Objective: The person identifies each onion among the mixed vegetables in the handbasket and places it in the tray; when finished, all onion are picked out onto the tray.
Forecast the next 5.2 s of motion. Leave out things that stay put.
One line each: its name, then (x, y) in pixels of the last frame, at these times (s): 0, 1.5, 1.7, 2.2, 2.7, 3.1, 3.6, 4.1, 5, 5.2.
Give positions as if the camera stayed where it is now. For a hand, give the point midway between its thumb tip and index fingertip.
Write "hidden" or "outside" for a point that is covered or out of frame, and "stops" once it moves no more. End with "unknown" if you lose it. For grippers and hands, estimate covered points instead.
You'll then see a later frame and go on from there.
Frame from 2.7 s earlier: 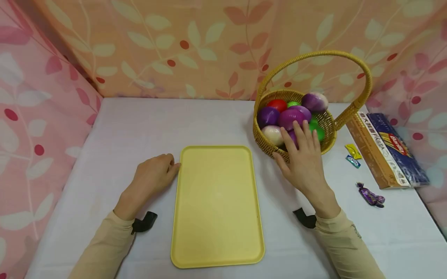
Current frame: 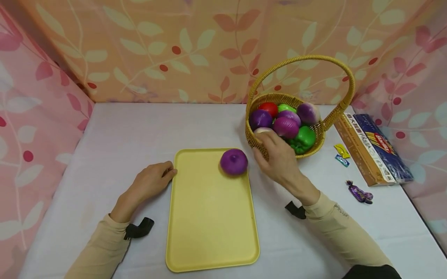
magenta onion: (285, 128) (246, 181) (238, 187) (236, 182) (236, 182) (231, 182) stops
white and purple onion: (308, 114) (308, 114) (308, 114) (308, 114) (308, 114) (308, 114) (302, 110) (304, 112) (240, 207) (237, 212)
right hand: (254, 141) (246, 183) (237, 193) (234, 188) (237, 182) (291, 111) (303, 107) (308, 109) (243, 217) (238, 221)

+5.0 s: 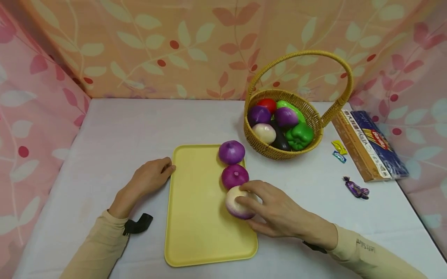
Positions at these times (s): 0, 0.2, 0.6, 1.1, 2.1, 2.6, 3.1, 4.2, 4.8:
white and purple onion: (263, 133) (263, 133) (263, 133) (263, 133) (263, 133) (270, 129) (220, 190) (207, 211) (202, 223)
right hand: (242, 212) (237, 217) (235, 218) (233, 219) (266, 128) (269, 126) (220, 190) (203, 225) (201, 229)

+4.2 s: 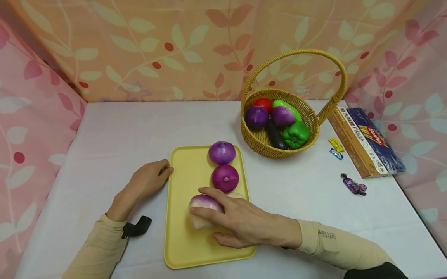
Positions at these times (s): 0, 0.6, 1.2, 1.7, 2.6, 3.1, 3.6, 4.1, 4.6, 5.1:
white and purple onion: (205, 212) (201, 224) (203, 228) stops
dark purple onion: (256, 118) (256, 118) (256, 118) (256, 118) (257, 122) (253, 120) (200, 192) stops
right hand: (201, 226) (199, 229) (200, 232) (246, 136) (255, 124) (249, 121) (199, 192) (201, 194) (202, 189) (268, 114)

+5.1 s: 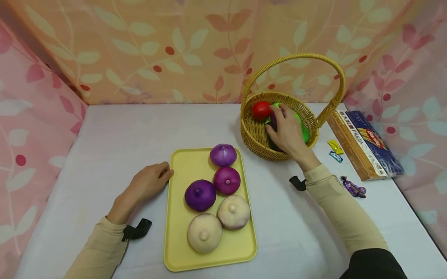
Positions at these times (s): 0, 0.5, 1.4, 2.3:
violet onion: (277, 119) (280, 118) (211, 149) (199, 167)
right hand: (267, 117) (277, 114) (207, 150) (197, 167)

